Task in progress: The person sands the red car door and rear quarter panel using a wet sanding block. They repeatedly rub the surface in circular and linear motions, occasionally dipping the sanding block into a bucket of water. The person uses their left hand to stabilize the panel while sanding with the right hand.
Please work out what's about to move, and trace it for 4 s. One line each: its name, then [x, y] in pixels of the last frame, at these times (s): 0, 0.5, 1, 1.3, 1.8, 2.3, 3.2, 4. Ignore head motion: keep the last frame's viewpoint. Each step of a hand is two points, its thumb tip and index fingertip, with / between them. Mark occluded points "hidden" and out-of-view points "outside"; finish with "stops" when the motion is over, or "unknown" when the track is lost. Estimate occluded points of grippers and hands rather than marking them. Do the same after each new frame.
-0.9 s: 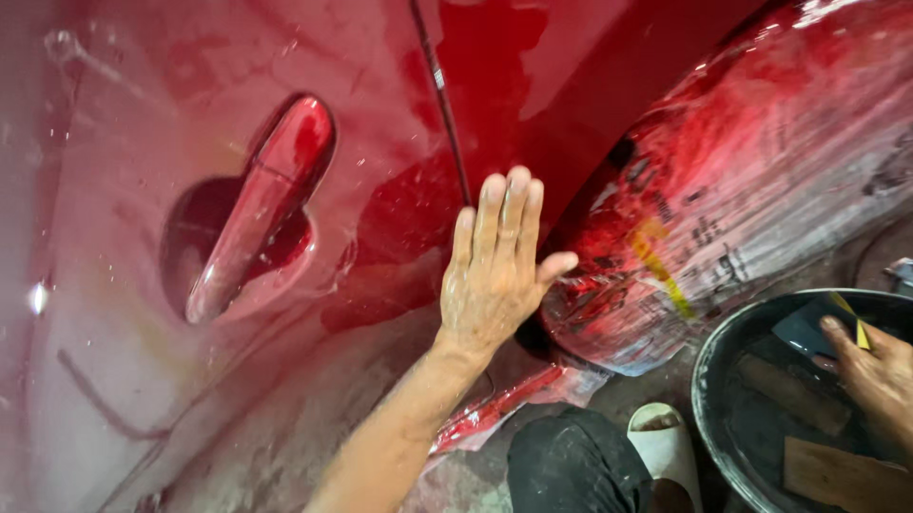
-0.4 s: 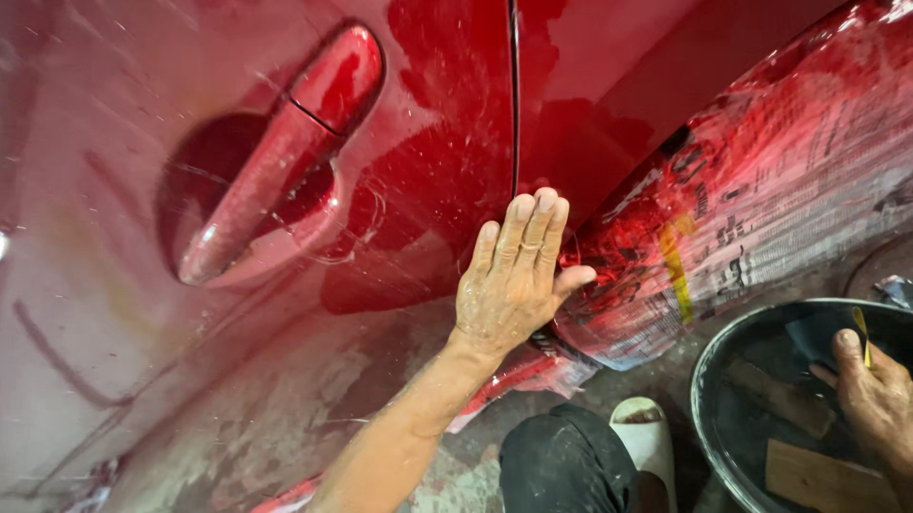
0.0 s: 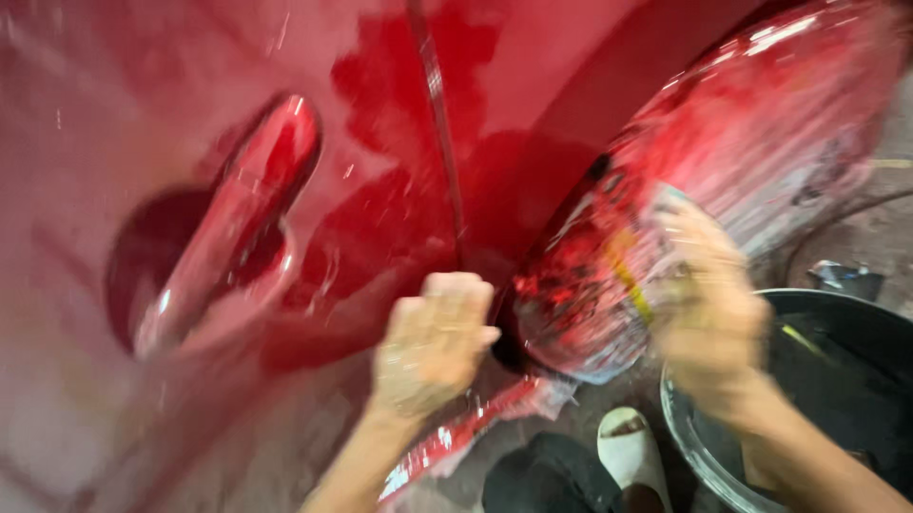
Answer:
yellow sanding block with dark gray sandpaper: [666, 217] [637, 70] [657, 18] [789, 77] [787, 349] [771, 362] [742, 387] [781, 371]
left hand: [493, 322]/[462, 269] [376, 83]/outside [375, 91]/outside [468, 151]/outside [711, 59]/outside [571, 269]/[538, 175] [568, 303]/[529, 239] [779, 431]/[766, 326]
right hand: [659, 279]/[667, 227] [618, 107]/[679, 24] [625, 64]/outside [771, 91]/[787, 45] [805, 310]/[775, 299] [705, 296]/[684, 291] [703, 317]/[685, 310] [710, 324]/[685, 312]

